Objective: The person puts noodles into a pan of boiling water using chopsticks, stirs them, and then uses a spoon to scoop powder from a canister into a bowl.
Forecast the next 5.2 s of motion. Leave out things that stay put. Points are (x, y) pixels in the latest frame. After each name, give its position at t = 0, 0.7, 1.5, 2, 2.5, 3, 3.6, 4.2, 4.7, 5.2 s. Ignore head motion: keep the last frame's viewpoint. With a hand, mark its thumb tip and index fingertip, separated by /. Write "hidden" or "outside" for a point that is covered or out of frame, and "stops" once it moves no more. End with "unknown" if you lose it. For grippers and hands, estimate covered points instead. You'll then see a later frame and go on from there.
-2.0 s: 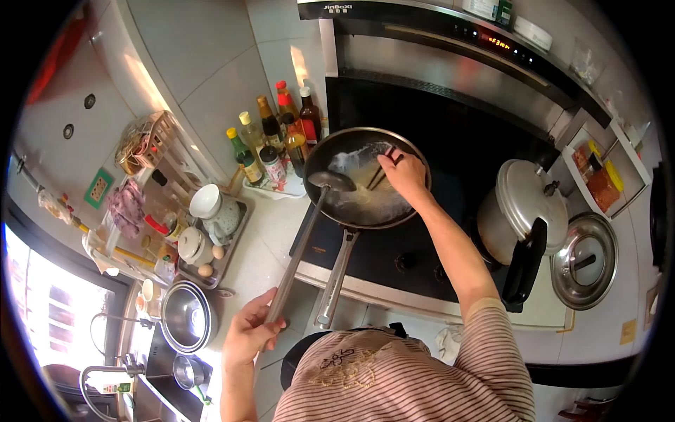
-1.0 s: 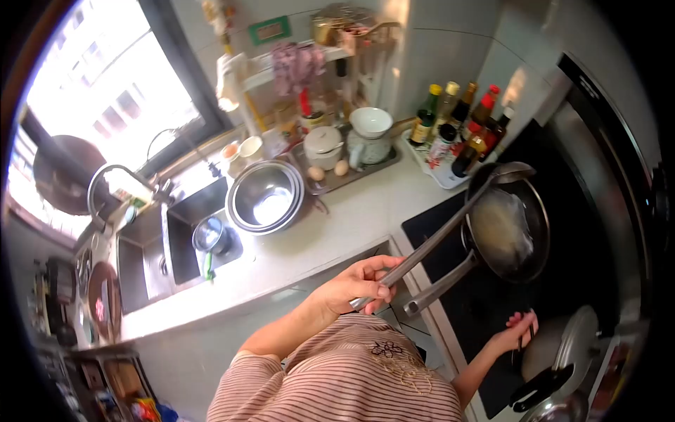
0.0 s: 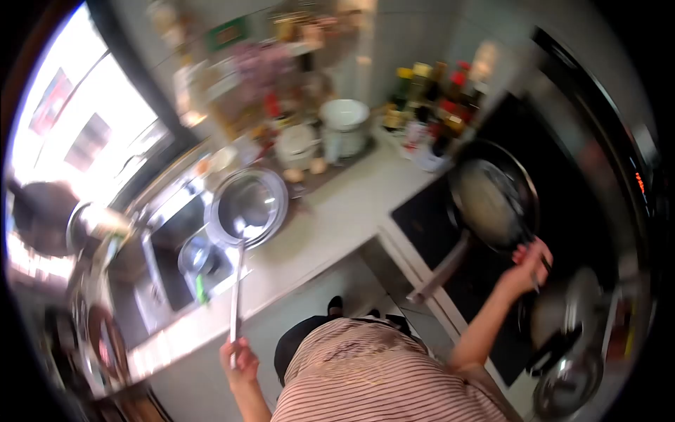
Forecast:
long metal ladle: (241, 258) (223, 246) stops
pair of black chopsticks: (530, 248) (498, 213) (509, 194) (541, 223) (524, 221) (521, 220) (526, 268) (511, 321) (495, 318) (449, 340)
pale noodles: (485, 200) (481, 208) (480, 209) (494, 213) (483, 210) (489, 206) stops
left hand: (224, 345)/(236, 327) (210, 301)/(223, 291) (456, 281)/(459, 257) (450, 267)/(455, 243) (453, 276)/(458, 250) (450, 271)/(454, 251) (398, 270)/(401, 267) (382, 296)/(385, 295) (384, 323)/(384, 322) (419, 367)/(422, 364)
right hand: (540, 243)/(537, 238) (513, 214)/(514, 214) (517, 192)/(517, 194) (550, 217)/(550, 220) (539, 213)/(539, 218) (536, 220)/(537, 221) (544, 292)/(540, 292) (526, 314)/(521, 312) (514, 323)/(509, 321) (468, 344)/(461, 344)

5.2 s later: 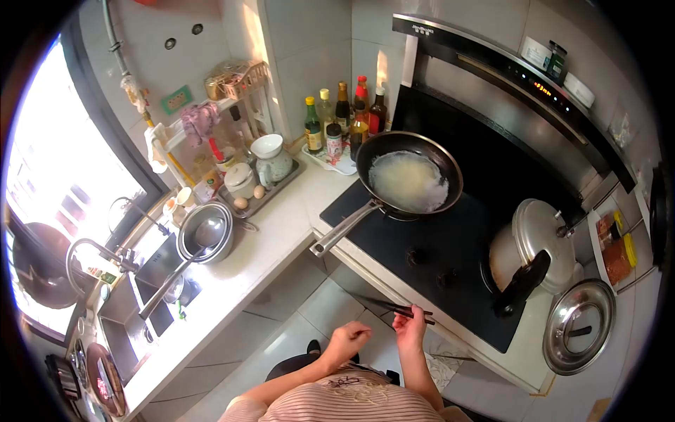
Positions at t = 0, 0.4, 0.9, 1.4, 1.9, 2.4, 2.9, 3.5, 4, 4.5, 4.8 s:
pair of black chopsticks: (399, 309) (363, 309) (269, 261) (273, 248) (263, 242) (265, 249) (265, 249) hidden hidden hidden hidden
left hand: (365, 333)/(367, 330) (352, 315)/(354, 305) (269, 266)/(270, 266) (271, 248)/(267, 247) (264, 260)/(254, 257) (231, 408)/(226, 408) outside outside outside outside outside
right hand: (416, 305)/(408, 307) (374, 298)/(370, 300) (353, 312)/(352, 311) (363, 312)/(362, 312) (332, 306)/(332, 305) (254, 356)/(256, 355) outside outside outside outside outside

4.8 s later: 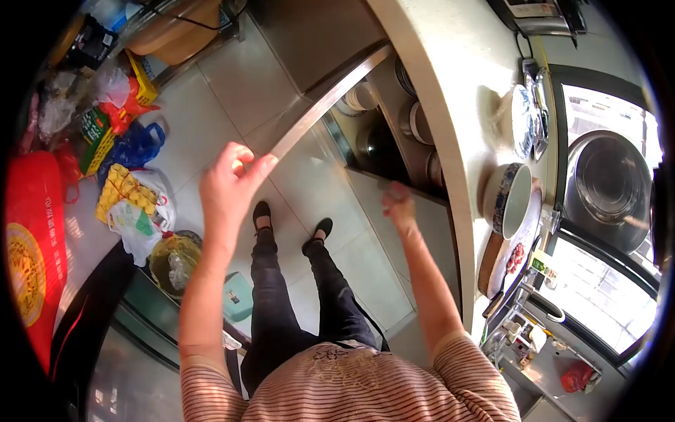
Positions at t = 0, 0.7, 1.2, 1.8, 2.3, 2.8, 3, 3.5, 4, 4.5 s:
brown cabinet door: (322, 111) (310, 116) (324, 123) (357, 127) (357, 127) (357, 127) (357, 127) hidden hidden hidden
small white bowl: (422, 123) (418, 119) (381, 222) (473, 317) (399, 420) outside outside outside outside outside
left hand: (271, 159)/(249, 164) (259, 146)/(239, 148) (327, 193)/(314, 196) (297, 349)/(299, 344) outside/(334, 410) outside outside outside outside outside
right hand: (384, 195)/(390, 187) (421, 132)/(432, 132) (377, 254)/(384, 245) (464, 318)/(469, 313) (413, 402)/(414, 400) outside outside outside outside outside

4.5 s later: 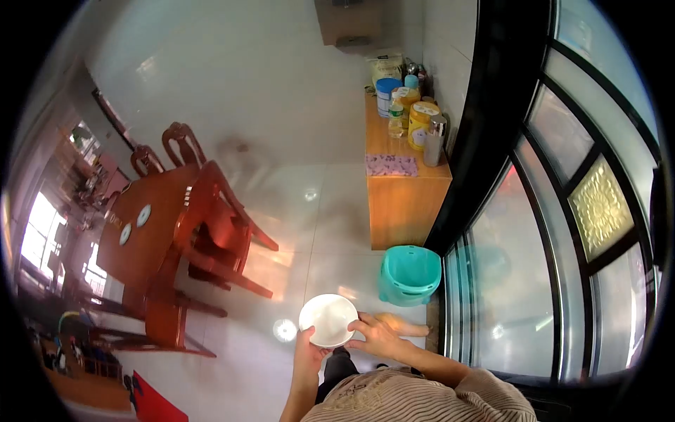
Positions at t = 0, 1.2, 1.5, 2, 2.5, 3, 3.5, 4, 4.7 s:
small white bowl: (328, 320) (361, 126) (376, 130) (377, 153) hidden hidden hidden hidden hidden
left hand: (311, 328)/(321, 317) (350, 150)/(356, 151) (368, 153)/(375, 154) (369, 154)/(374, 161) (369, 244)/(370, 249) (338, 400)/(344, 399) outside unknown
right hand: (349, 345)/(352, 329) (360, 160)/(368, 153) (369, 165)/(379, 159) (351, 187)/(365, 186) (321, 270)/(331, 277) (302, 390)/(310, 397) outside unknown

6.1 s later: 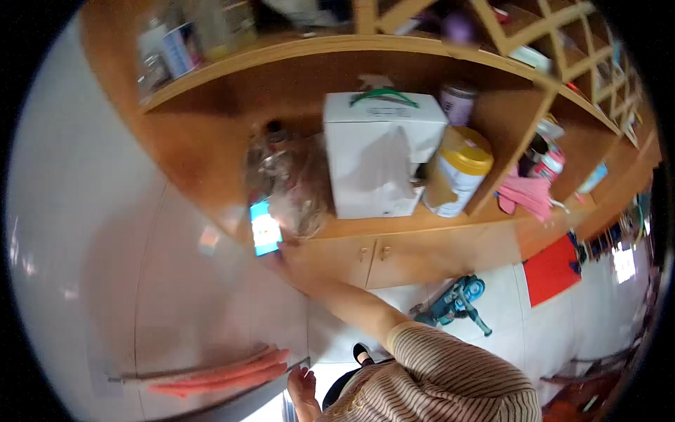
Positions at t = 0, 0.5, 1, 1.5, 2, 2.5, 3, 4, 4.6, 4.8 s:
white canister with yellow flip lid: (457, 172) (457, 172) (454, 173) (457, 224) (432, 383) outside hidden hidden hidden hidden
left hand: (296, 365)/(298, 364) (399, 280)/(393, 269) (478, 198)/(437, 168) (485, 247)/(440, 220) (468, 408)/(416, 389) unknown
right hand: (276, 253)/(277, 248) (475, 206)/(476, 200) (465, 157)/(470, 129) (500, 247)/(482, 197) (501, 396)/(472, 416) unknown

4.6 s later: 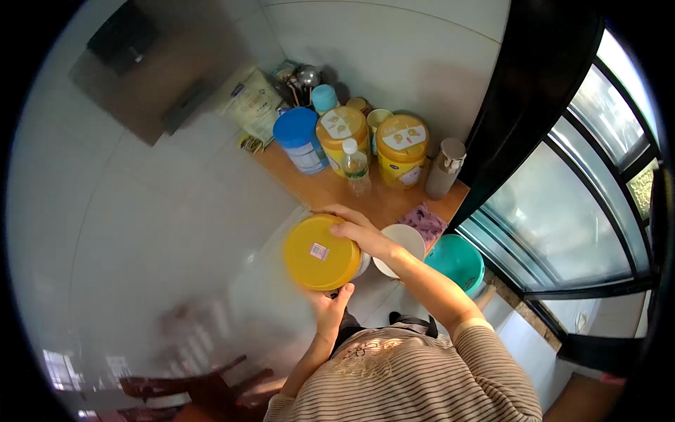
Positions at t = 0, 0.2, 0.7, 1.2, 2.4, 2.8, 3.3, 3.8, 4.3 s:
white canister with yellow flip lid: (326, 254) (323, 223) (324, 209) (325, 204) (326, 176) (325, 176) (317, 173) (338, 192) (343, 194)
left hand: (350, 285)/(314, 263) (334, 256)/(294, 225) (318, 182)/(330, 183) (335, 184)/(344, 187) (287, 187)/(299, 192) (268, 202)/(285, 212) (249, 177)/(260, 177) (324, 234)/(317, 202) (306, 202)/(314, 204)
right hand: (334, 231)/(316, 214) (333, 202)/(319, 190) (332, 183)/(339, 178) (340, 167)/(347, 169) (328, 196)/(330, 192) (331, 213)/(334, 213) (329, 190)/(328, 188) (332, 189)/(333, 186) (331, 196)/(333, 195)

